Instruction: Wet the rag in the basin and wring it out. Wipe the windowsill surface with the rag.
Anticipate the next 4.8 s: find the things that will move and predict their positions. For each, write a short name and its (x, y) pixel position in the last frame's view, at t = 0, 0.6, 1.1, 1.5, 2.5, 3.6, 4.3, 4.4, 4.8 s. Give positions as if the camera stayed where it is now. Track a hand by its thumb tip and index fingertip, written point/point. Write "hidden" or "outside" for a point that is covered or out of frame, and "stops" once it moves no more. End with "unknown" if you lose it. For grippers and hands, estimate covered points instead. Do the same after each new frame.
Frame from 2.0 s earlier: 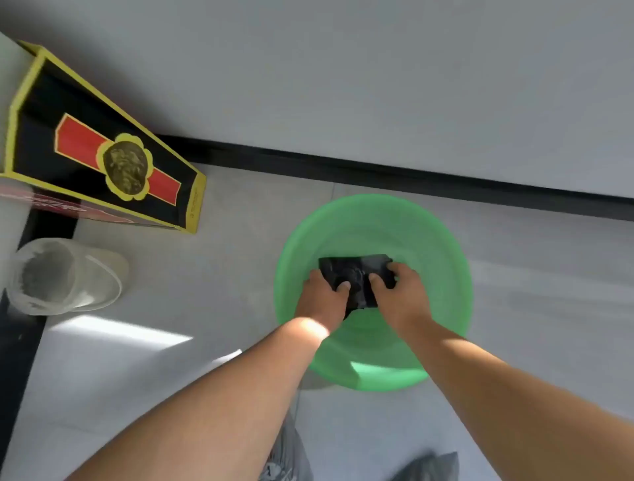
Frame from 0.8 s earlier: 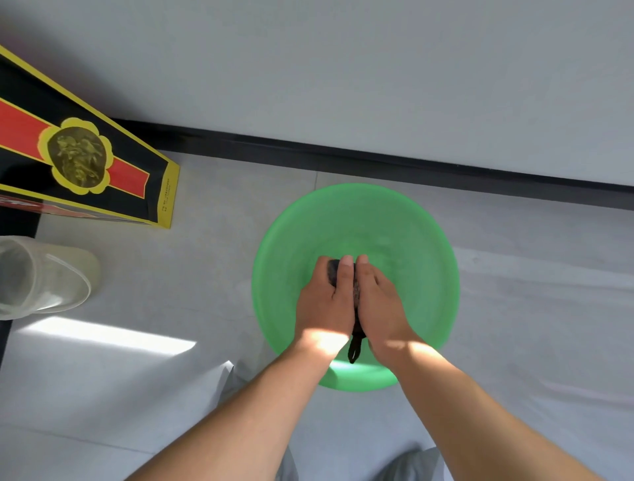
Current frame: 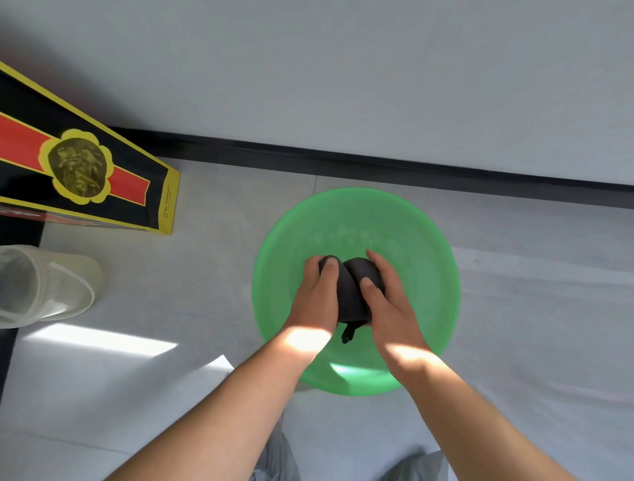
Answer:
dark gray rag: (352, 290) (348, 297) (350, 300) (355, 296) (350, 307) hidden hidden hidden hidden
left hand: (332, 258)/(340, 261) (338, 254)/(333, 283) (331, 259)/(335, 284) (347, 264)/(333, 242) (330, 264)/(342, 289) unknown
right hand: (365, 280)/(359, 257) (346, 254)/(338, 282) (352, 266)/(357, 283) (362, 264)/(350, 256) (355, 262)/(358, 289) unknown

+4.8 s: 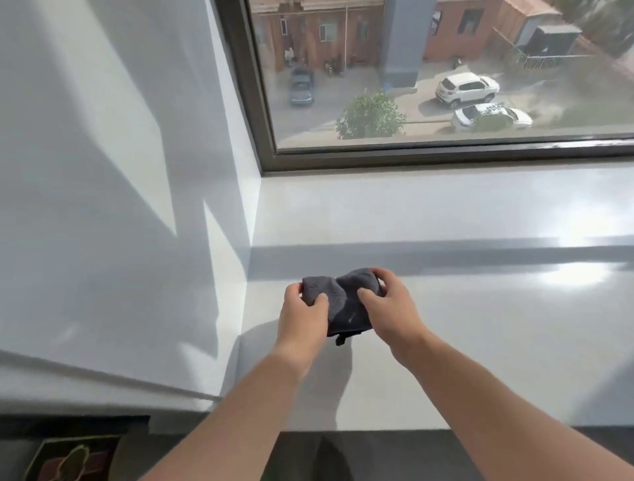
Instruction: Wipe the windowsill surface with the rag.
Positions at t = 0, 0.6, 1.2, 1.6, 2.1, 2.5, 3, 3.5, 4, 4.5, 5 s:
dark gray rag: (343, 303) (331, 219) (310, 193) (326, 186) (306, 189) (284, 192) (299, 195) (312, 200) (318, 207) (332, 213) (348, 217)
left hand: (321, 293)/(315, 284) (322, 227)/(316, 225) (299, 239)/(287, 229) (301, 242)/(284, 229) (302, 250)/(287, 239) (307, 263)/(286, 249) (312, 265)/(289, 252) (311, 264)/(285, 256) (313, 276)/(292, 266) (314, 278)/(289, 266) (319, 297)/(297, 280)
right hand: (365, 294)/(359, 273) (340, 203)/(333, 189) (295, 196)/(304, 173) (315, 189)/(317, 173) (291, 199)/(292, 177) (271, 202)/(273, 179) (285, 204)/(288, 180) (298, 209)/(298, 186) (302, 218)/(305, 193) (315, 225)/(318, 202) (329, 232)/(334, 207)

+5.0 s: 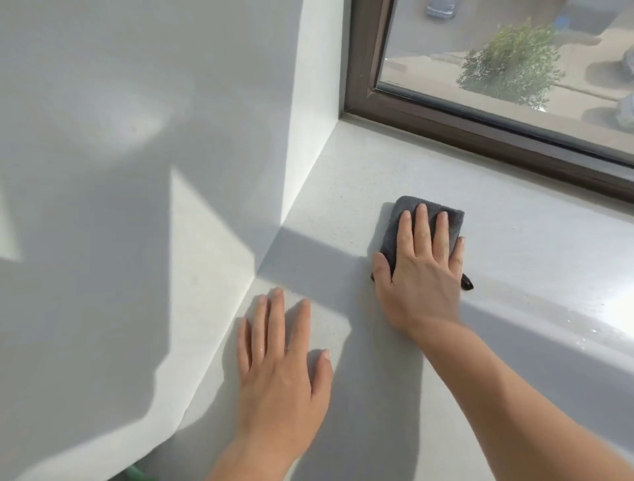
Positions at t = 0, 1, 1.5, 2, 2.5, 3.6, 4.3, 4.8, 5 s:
dark gray rag: (422, 242) (437, 271) (411, 280) (422, 331) (403, 341) (432, 409) (332, 326) (255, 366) (273, 398)
left hand: (318, 351)/(301, 306) (319, 353)/(285, 300) (288, 384)/(262, 333) (283, 409)/(254, 349) (275, 425)/(249, 366) (256, 472)/(229, 418) outside outside outside
right hand: (380, 254)/(408, 214) (401, 285)/(425, 241) (375, 293)/(402, 251) (390, 348)/(413, 297) (371, 357)/(391, 306) (397, 437)/(416, 371) (311, 363)/(305, 303) (250, 412)/(220, 357) (295, 425)/(250, 389)

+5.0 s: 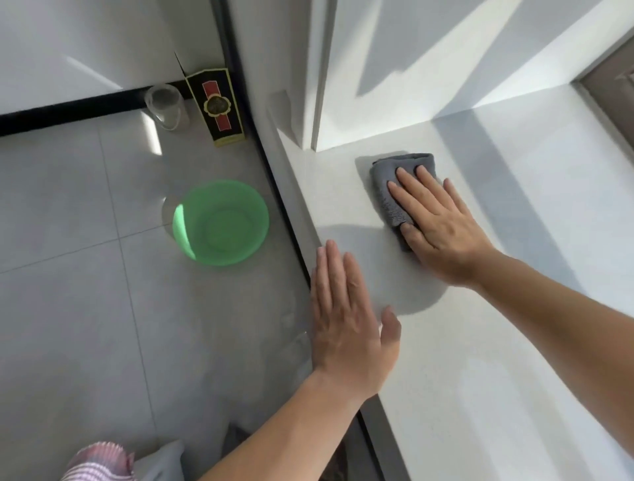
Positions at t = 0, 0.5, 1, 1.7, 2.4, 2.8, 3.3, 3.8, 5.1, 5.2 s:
dark gray rag: (408, 196) (410, 232) (355, 195) (410, 244) (466, 193) (439, 287) (581, 293) outside outside outside
left hand: (383, 307)/(342, 257) (401, 327)/(354, 277) (401, 322)/(348, 281) (420, 358)/(378, 308) (424, 375)/(390, 327) (391, 282)/(373, 242) (530, 230)/(518, 207) (562, 251)/(579, 225) (571, 256)/(580, 222) (569, 254)/(576, 219)
right hand: (408, 223)/(394, 182) (411, 266)/(383, 224) (349, 226)/(330, 185) (403, 278)/(381, 233) (446, 210)/(441, 174) (414, 313)/(415, 269) (544, 288)/(572, 265) outside outside (619, 254)/outside

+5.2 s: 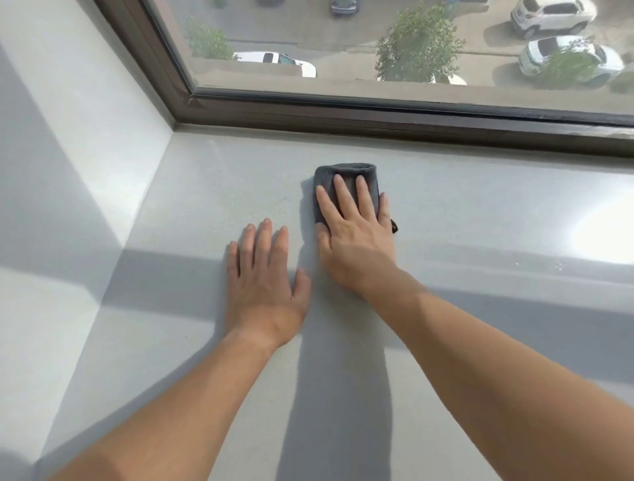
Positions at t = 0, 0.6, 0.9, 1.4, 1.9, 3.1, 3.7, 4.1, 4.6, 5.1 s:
dark gray rag: (348, 203) (352, 221) (351, 218) (392, 250) (434, 286) (326, 387) (308, 472) outside outside outside
left hand: (299, 268)/(280, 229) (282, 270)/(279, 223) (275, 283)/(275, 244) (278, 294)/(280, 252) (274, 292)/(284, 254) (250, 369)/(261, 318) (221, 455)/(236, 401) outside/(236, 432) (243, 477)/(240, 419) (366, 414)/(363, 356)
right hand: (325, 221)/(326, 183) (329, 243)/(333, 201) (330, 232)/(341, 194) (376, 262)/(385, 223) (402, 301)/(418, 260) (300, 429)/(309, 366) outside/(293, 452) outside outside outside/(444, 457)

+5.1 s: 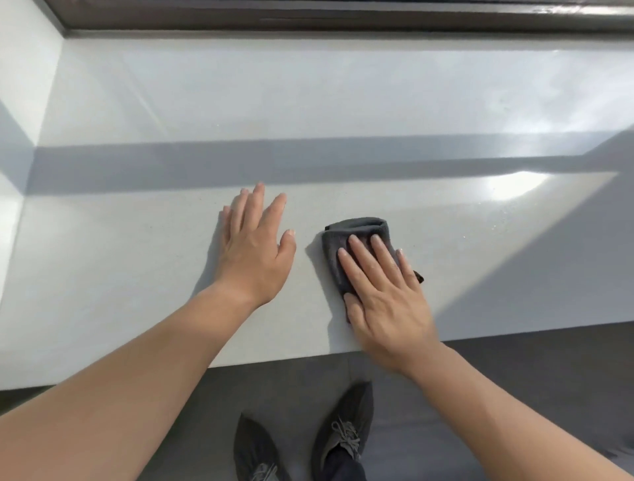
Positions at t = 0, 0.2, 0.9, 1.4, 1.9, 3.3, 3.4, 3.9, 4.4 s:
dark gray rag: (364, 262) (404, 217) (370, 182) (391, 125) (392, 67) (430, 64) (400, 86) (400, 112) (409, 143)
left hand: (286, 228)/(278, 193) (295, 225)/(284, 190) (299, 235)/(291, 202) (290, 144)/(279, 112) (294, 116)/(274, 81) (360, 135)/(341, 106) (365, 146)/(342, 118) (364, 146)/(343, 120) (363, 137)/(339, 111)
right hand: (353, 292)/(348, 249) (377, 237)/(389, 196) (360, 206)/(353, 171) (374, 140)/(374, 112) (372, 78)/(381, 52) (408, 77)/(415, 51) (387, 106)/(383, 76) (391, 137)/(378, 111) (407, 170)/(393, 142)

